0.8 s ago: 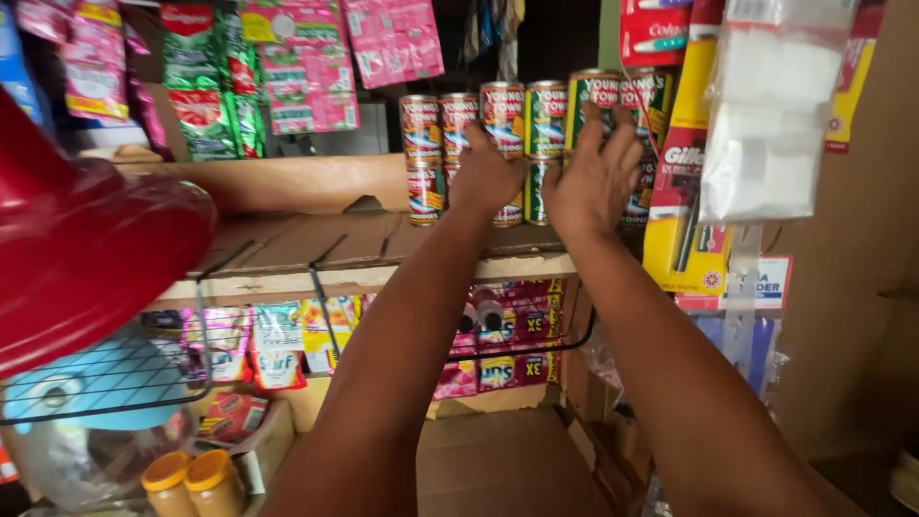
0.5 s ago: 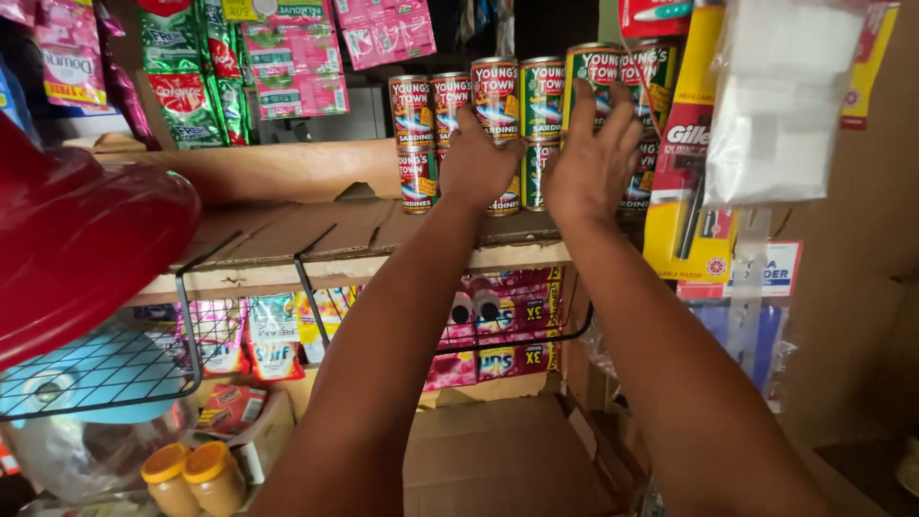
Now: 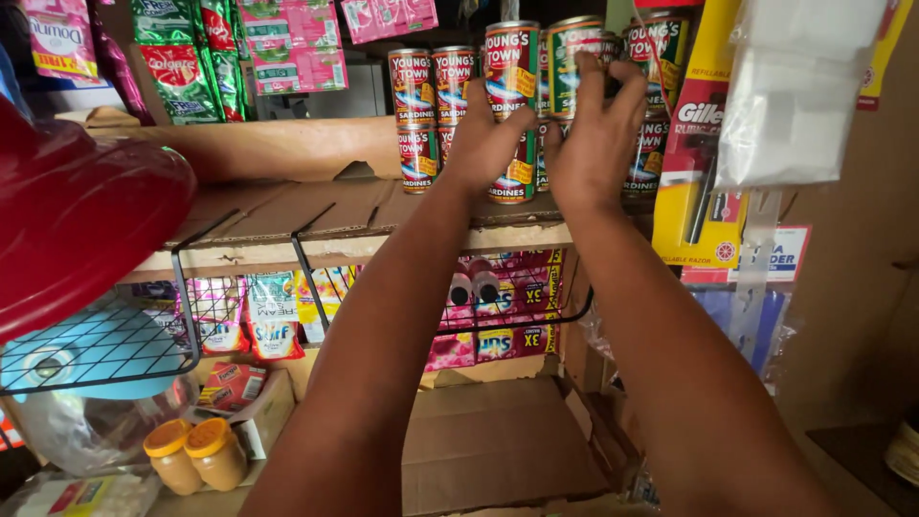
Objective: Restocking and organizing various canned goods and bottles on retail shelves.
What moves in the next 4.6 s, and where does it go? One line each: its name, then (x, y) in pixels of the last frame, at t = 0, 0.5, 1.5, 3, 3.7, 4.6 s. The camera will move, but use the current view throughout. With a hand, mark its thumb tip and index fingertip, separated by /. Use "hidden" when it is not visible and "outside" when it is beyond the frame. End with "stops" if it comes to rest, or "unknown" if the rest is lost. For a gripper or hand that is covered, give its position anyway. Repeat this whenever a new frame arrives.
stacked pair of red sardine cans: (511, 112) (515, 111) (489, 191) outside hidden hidden
stacked pair of green sardine cans: (576, 108) (573, 107) (555, 182) outside outside hidden
left hand: (528, 112)/(498, 90) (527, 114)/(513, 81) (523, 153)/(496, 118) outside outside outside
right hand: (559, 131)/(587, 53) (550, 126)/(590, 66) (557, 158)/(605, 120) outside outside outside

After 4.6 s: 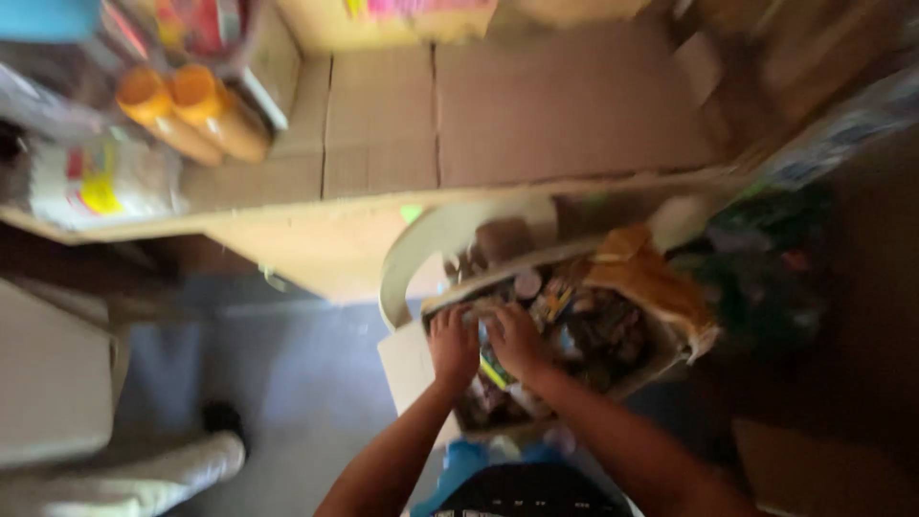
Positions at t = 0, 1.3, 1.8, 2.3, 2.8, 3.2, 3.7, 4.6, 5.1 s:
stacked pair of green sardine cans: hidden hidden hidden hidden hidden hidden hidden (572, 285) (558, 323)
stacked pair of green sardine cans: hidden hidden hidden hidden hidden hidden hidden (631, 286) (601, 341)

